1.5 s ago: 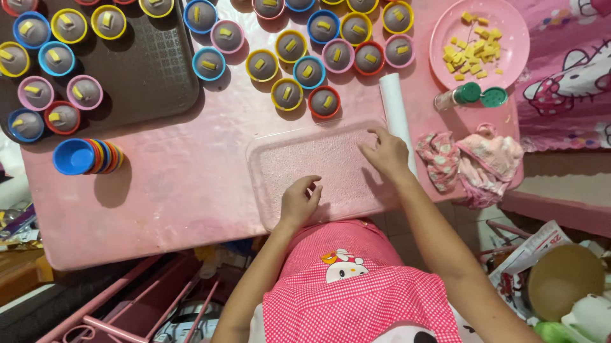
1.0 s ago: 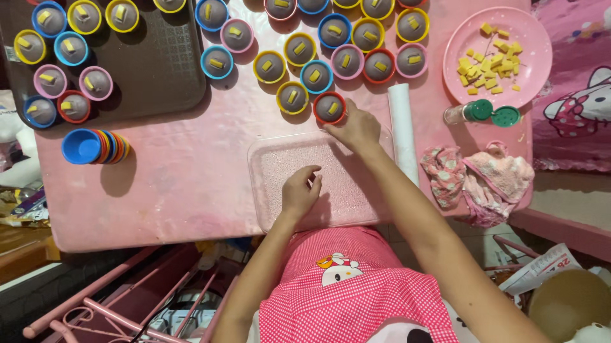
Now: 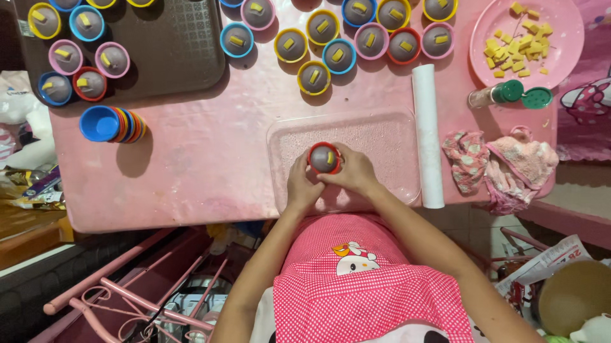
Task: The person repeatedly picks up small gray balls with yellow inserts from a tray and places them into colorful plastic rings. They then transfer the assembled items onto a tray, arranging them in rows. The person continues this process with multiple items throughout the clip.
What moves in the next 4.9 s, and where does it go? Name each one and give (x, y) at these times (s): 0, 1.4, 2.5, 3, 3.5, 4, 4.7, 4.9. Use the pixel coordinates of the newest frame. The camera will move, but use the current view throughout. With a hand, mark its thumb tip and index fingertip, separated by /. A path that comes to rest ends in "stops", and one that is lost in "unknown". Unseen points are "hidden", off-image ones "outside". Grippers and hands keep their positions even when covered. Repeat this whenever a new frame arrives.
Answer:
red plastic mold cup: (324, 159) (290, 162) (289, 157) (295, 159) (284, 154) (280, 151) (274, 164) (275, 166)
gray cake with yellow strip: (325, 157) (291, 159) (291, 155) (297, 156) (293, 151) (284, 136) stops
wooden toothpick: hidden (308, 156) (306, 145) (307, 150) (304, 143) (302, 137) (306, 145) (302, 135)
left hand: (324, 179)/(311, 148) (304, 174)/(276, 152) (305, 170)/(275, 147) (309, 171)/(283, 145) (301, 166)/(271, 139) (295, 158)/(262, 134) (289, 176)/(256, 149) (290, 178)/(257, 152)
right hand: (315, 178)/(328, 146) (311, 158)/(312, 157) (312, 147)/(311, 146) (309, 150)/(308, 149) (308, 143)/(306, 142) (306, 135)/(304, 137) (312, 142)/(311, 141) (307, 137)/(304, 135)

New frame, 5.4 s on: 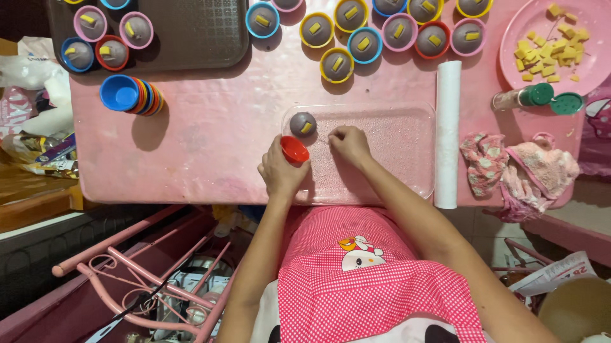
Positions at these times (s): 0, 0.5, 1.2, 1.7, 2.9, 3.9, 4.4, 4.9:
red plastic mold cup: (294, 150) (338, 155) (413, 127) (408, 85) (368, 98) (260, 156) stops
left hand: (309, 164)/(279, 135) (351, 175)/(331, 139) (392, 166)/(383, 137) (360, 166)/(352, 149) (289, 171)/(284, 160) (257, 164)/(247, 144) (333, 112)/(320, 88) (332, 98)/(312, 73)
right hand: (330, 138)/(328, 136) (360, 151)/(359, 143) (436, 120)/(436, 120) (431, 81)/(430, 80) (350, 114)/(372, 87) (277, 151)/(283, 128) (363, 81)/(363, 78) (355, 72)/(353, 70)

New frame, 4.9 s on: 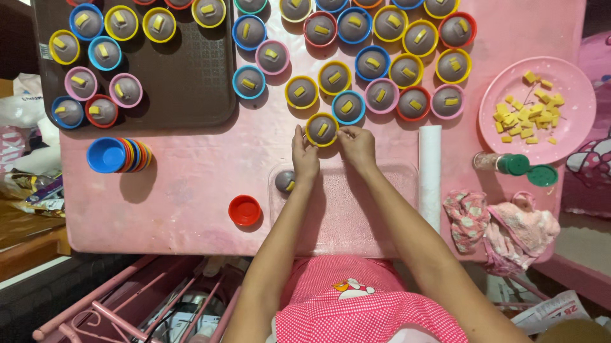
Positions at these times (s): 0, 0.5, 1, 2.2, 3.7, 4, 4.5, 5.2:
yellow plastic mold cup: (322, 130) (322, 188) (288, 237) (280, 231) (275, 211) (273, 213) (273, 211) (252, 213)
gray cake with yellow strip: (322, 129) (323, 186) (290, 233) (283, 225) (286, 200) stops
wooden toothpick: hidden hidden (312, 224) (299, 220) (297, 200) (299, 204) stops
left hand: (316, 151)/(298, 126) (322, 214)/(304, 179) (298, 256)/(278, 221) (291, 243)/(271, 219) (276, 223)/(270, 196) (272, 224)/(267, 196) (274, 223)/(266, 193) (260, 231)/(239, 201)
right hand: (338, 132)/(336, 128) (340, 186)/(339, 184) (311, 226)/(311, 224) (301, 223)/(301, 220) (300, 202)/(300, 198) (303, 207)/(302, 202) (299, 215)/(299, 210) (299, 209)/(298, 205)

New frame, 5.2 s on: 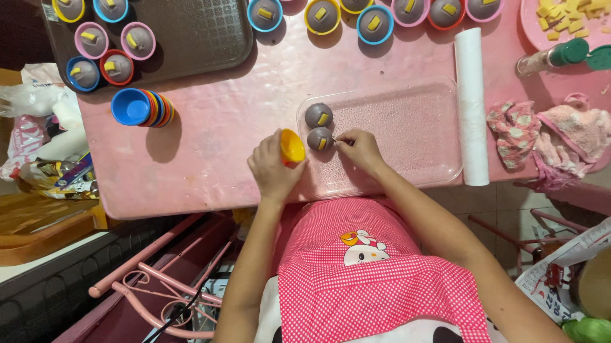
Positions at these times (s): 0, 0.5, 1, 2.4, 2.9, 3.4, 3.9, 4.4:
yellow plastic mold cup: (292, 147) (274, 155) stops
light blue plastic mold cup: (374, 25) (374, 25) (374, 25) (374, 25) (378, 29) (397, 85) (360, 158) (326, 171)
gray cake with yellow strip: (374, 24) (374, 24) (374, 24) (374, 24) (379, 27) (399, 83) (361, 157) (327, 171)
wooden toothpick: (334, 140) (342, 143) (353, 142) (455, 79) (455, 87) (440, 101) (402, 143) (363, 156)
left hand: (303, 164)/(280, 130) (290, 168)/(254, 147) (312, 163)/(277, 140) (408, 38)/(367, 3) (404, 37)/(364, 2) (426, 95)/(391, 57) (377, 175)/(357, 136) (341, 189)/(317, 153)
right hand: (337, 143)/(336, 139) (348, 137)/(347, 135) (360, 148)/(361, 144) (463, 85)/(461, 79) (464, 92)/(461, 86) (446, 103)/(444, 98) (412, 145)/(410, 140) (374, 163)/(371, 158)

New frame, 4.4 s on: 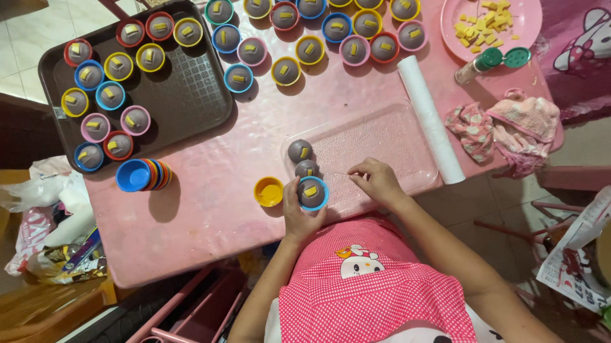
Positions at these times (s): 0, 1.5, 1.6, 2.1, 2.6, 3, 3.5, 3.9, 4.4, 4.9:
light blue plastic mold cup: (311, 193) (309, 201) (309, 200) (308, 204) (306, 199) (301, 203) (306, 204) (303, 202) (299, 207) (302, 207)
wooden toothpick: (341, 173) (321, 195) (321, 195) (324, 189) (325, 189) (326, 190) (328, 197) (328, 197) (326, 193) (324, 187)
left hand: (326, 205)/(297, 176) (318, 213)/(290, 185) (319, 211)/(290, 184) (319, 209)/(292, 178) (317, 208)/(292, 175) (313, 213)/(288, 182) (315, 217)/(304, 181) (310, 213)/(309, 181) (311, 220)/(292, 186) (314, 219)/(295, 187)
right hand: (352, 177)/(349, 173) (323, 197)/(320, 194) (325, 196)/(322, 193) (329, 191)/(326, 188) (330, 190)/(328, 186) (332, 192)/(329, 188) (332, 198)/(329, 193) (333, 198)/(329, 194) (331, 195)/(328, 191) (329, 190)/(326, 186)

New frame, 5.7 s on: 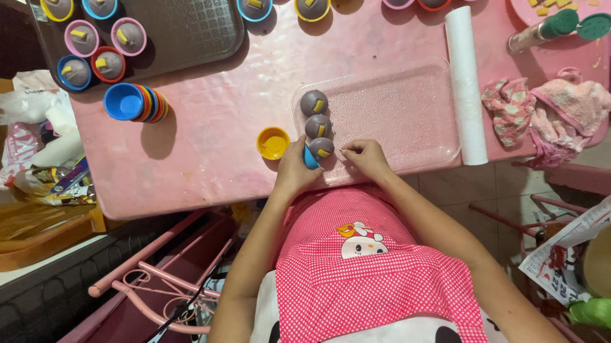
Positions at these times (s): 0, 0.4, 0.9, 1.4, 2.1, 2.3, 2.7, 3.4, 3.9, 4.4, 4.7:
light blue plastic mold cup: (310, 157) (303, 153) (271, 145) (275, 142) stops
pink mold cup with gray cake: (398, 3) (398, 3) (398, 3) (398, 3) (398, 3) (398, 3) outside (382, 109) (343, 168) (325, 182) (327, 182)
wooden toothpick: (339, 150) (341, 149) (344, 148) (350, 148) (450, 40) (463, 14) (465, 13) (418, 89) (364, 161) (348, 169) (338, 173)
left hand: (322, 173)/(305, 135) (315, 166)/(295, 131) (285, 161)/(254, 135) (295, 146)/(259, 123) (416, 52)/(396, 16) (422, 29)/outside outside (409, 113)/(373, 82) (356, 183)/(330, 148) (335, 196)/(308, 166) (333, 197)/(312, 166)
right hand: (342, 152)/(340, 149) (346, 151)/(344, 147) (349, 150)/(347, 145) (356, 145)/(354, 140) (456, 46)/(458, 41) (467, 20)/(469, 15) (467, 12)/(468, 6) (422, 89)/(423, 89) (373, 163)/(375, 163) (356, 175)/(356, 172) (343, 177)/(342, 175)

